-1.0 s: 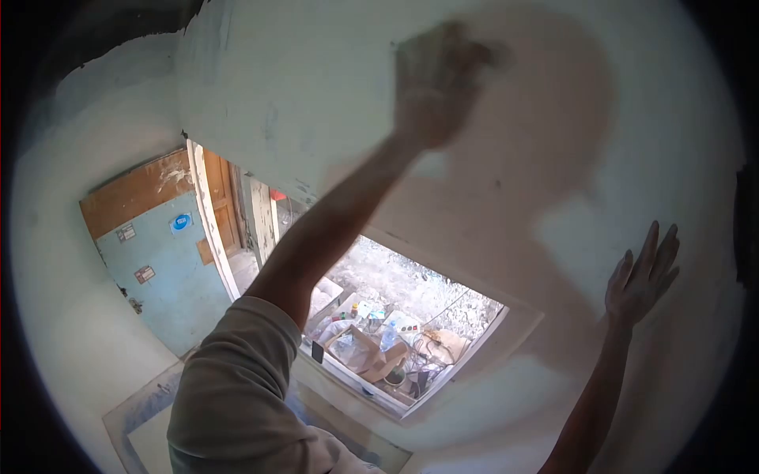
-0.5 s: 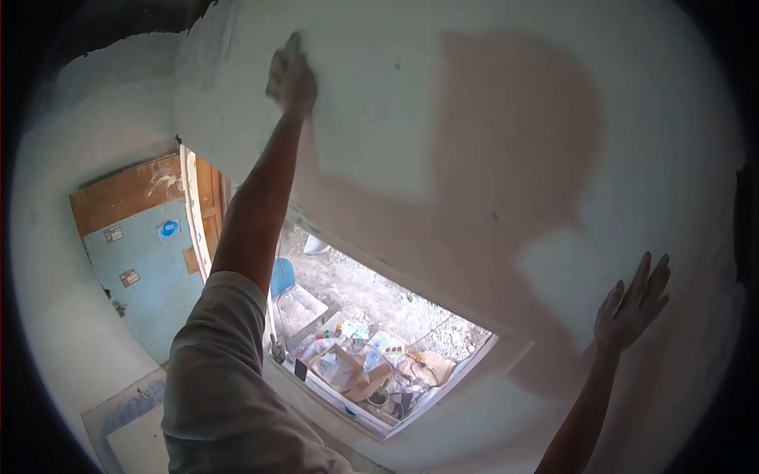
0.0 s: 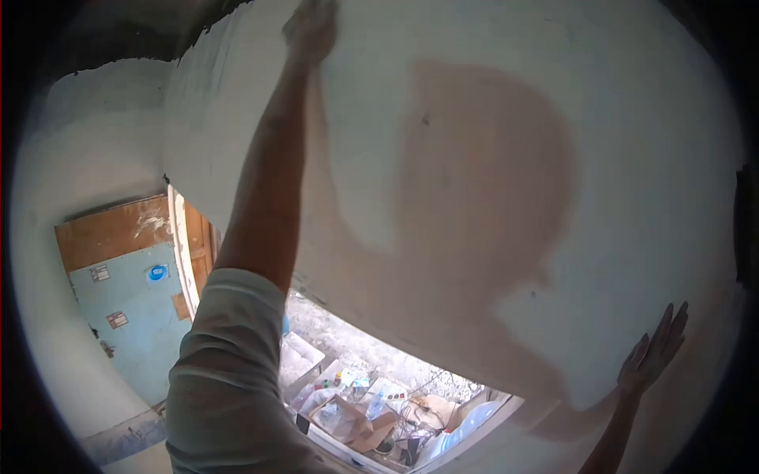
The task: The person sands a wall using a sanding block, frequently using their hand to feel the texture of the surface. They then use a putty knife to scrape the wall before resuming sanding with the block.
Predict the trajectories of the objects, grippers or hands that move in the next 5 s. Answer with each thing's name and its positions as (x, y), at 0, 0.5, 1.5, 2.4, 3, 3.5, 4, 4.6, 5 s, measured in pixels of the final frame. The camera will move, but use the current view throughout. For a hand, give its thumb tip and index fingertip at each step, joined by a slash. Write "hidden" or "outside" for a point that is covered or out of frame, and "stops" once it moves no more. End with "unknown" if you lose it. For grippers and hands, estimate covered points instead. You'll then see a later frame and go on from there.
sanding block: (308, 12) outside outside outside outside outside outside outside outside
left hand: (331, 11)/outside outside outside outside outside outside outside outside outside

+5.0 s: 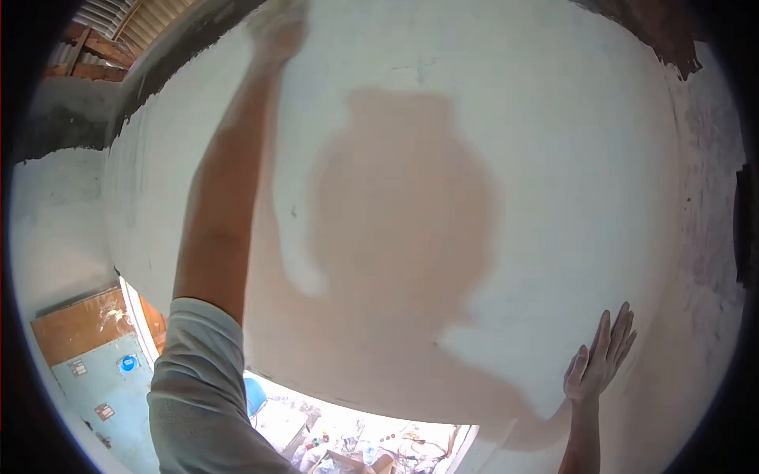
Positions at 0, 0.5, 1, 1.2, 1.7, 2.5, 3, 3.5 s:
sanding block: (279, 14) (176, 115) (267, 19) outside outside (190, 120) (412, 206) (191, 246)
left hand: (299, 6)/outside (184, 111)/(176, 103) (291, 12)/(277, 2) outside outside (202, 112)/(190, 110) (428, 256)/(438, 220) (206, 249)/(190, 237)

